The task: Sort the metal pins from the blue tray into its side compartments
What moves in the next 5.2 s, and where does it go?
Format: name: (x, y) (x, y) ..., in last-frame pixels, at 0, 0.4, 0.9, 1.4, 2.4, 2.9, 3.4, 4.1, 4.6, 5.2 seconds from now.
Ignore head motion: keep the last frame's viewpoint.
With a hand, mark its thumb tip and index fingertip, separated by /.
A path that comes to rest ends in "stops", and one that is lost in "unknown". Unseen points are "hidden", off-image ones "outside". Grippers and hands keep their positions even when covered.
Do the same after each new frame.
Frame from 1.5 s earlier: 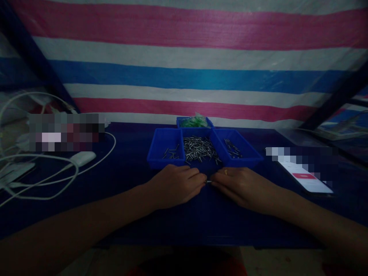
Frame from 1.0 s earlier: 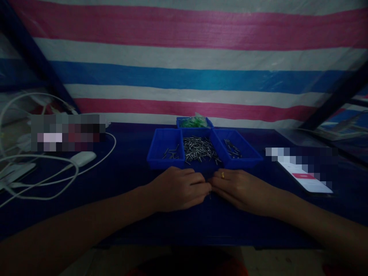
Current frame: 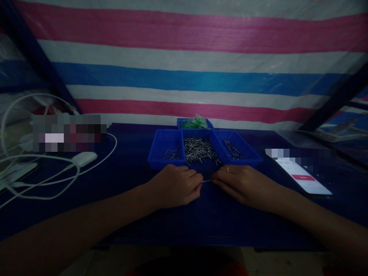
left hand: (200, 185)/(194, 185) (199, 185)/(195, 184) (199, 184)/(195, 183) (200, 183)/(193, 184) (201, 182)/(193, 184) (200, 182)/(193, 184) (203, 185)/(200, 182) (207, 193)/(211, 191) (205, 187)/(196, 186) (199, 180)/(193, 182)
right hand: (217, 183)/(216, 186) (217, 183)/(217, 185) (217, 183)/(218, 185) (217, 182)/(218, 185) (217, 182)/(216, 182) (217, 181)/(215, 181) (214, 186)/(216, 190) (213, 190)/(214, 192) (214, 186)/(215, 190) (216, 183)/(218, 186)

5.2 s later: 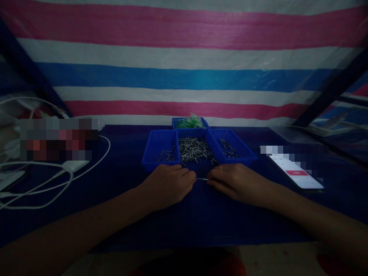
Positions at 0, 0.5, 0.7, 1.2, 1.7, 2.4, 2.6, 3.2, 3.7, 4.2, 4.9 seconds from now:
thin silver metal pin: (202, 179) (203, 176) (202, 177) (203, 174) (201, 176) (203, 177) (203, 176) (208, 169) (231, 142) hidden hidden
left hand: (194, 181)/(188, 184) (196, 179)/(187, 182) (196, 179)/(187, 180) (191, 179)/(190, 178) (191, 177)/(186, 178) (191, 180)/(187, 181) (190, 179)/(187, 181) (194, 180)/(190, 180) (193, 191)/(189, 190) stops
right hand: (211, 183)/(213, 186) (212, 178)/(214, 182) (210, 182)/(213, 186) (213, 179)/(214, 179) (211, 181)/(214, 184) (215, 181)/(212, 180) (215, 182)/(211, 180) (220, 173)/(215, 172) (235, 142)/(235, 143) (224, 157)/(220, 155) (217, 172)/(209, 166)

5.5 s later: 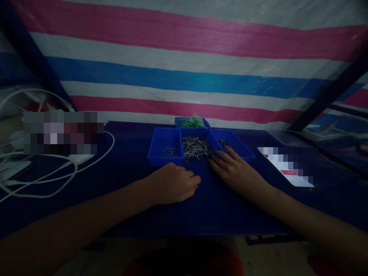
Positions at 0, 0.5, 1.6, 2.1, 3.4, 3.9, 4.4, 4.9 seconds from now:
thin silver metal pin: hidden hidden (204, 185) (203, 184) (203, 196) (205, 199) (203, 194) (205, 197)
left hand: (195, 187)/(191, 185) (195, 187)/(191, 185) (200, 189)/(194, 188) (197, 189)/(193, 191) (202, 202)/(203, 197) (204, 202)/(200, 199) (203, 199)/(199, 199) (203, 202)/(202, 199)
right hand: (218, 168)/(209, 162) (217, 172)/(210, 170) (211, 186)/(213, 188) (211, 186)/(212, 189) (207, 199)/(204, 201) (210, 204)/(207, 203) (212, 196)/(208, 195) (212, 199)/(206, 202)

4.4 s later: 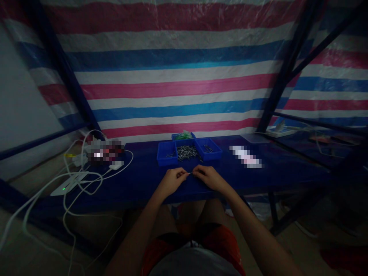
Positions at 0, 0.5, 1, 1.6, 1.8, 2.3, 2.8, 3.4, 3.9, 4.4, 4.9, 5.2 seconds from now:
thin silver metal pin: (190, 173) (190, 174) (191, 175) (192, 175) (190, 175) (190, 173) (189, 172) (190, 173) (188, 173) (190, 173) (187, 171) (209, 148)
left hand: (189, 174)/(188, 177) (189, 176)/(190, 177) (188, 177)/(193, 175) (189, 176)/(189, 180) (187, 175)/(188, 179) (183, 172)/(185, 175) (182, 173)/(185, 175) (182, 175)/(185, 178) (182, 173)/(184, 178) stops
right hand: (194, 173)/(193, 175) (194, 174)/(192, 177) (192, 174)/(191, 179) (194, 174)/(189, 174) (194, 174)/(191, 176) (196, 174)/(193, 176) (195, 173)/(191, 175) (195, 172)/(193, 174) (194, 171)/(192, 177) (194, 172)/(193, 175) (192, 168)/(192, 175) (208, 150)/(209, 152)

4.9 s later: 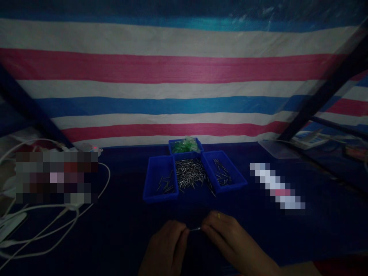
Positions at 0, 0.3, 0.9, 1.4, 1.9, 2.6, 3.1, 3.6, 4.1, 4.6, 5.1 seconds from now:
thin silver metal pin: (195, 229) (229, 183) hidden hidden hidden hidden hidden hidden hidden hidden hidden
thin silver metal pin: hidden hidden hidden (194, 218) (196, 225) (196, 233) (199, 238) (195, 235) (196, 231) stops
left hand: (185, 232)/(189, 236) (186, 231)/(190, 231) (187, 233)/(192, 235) (185, 230)/(190, 216) (185, 227)/(190, 230) (194, 237)/(200, 231) (197, 244)/(204, 240) (193, 239)/(196, 237) (191, 235)/(194, 235) stops
right hand: (204, 226)/(203, 238) (231, 189)/(228, 188) (214, 204)/(213, 196) (205, 219)/(202, 223) (204, 228)/(202, 229) (202, 236)/(198, 237) (202, 240)/(198, 239) (204, 236)/(199, 233) (205, 232)/(203, 233) stops

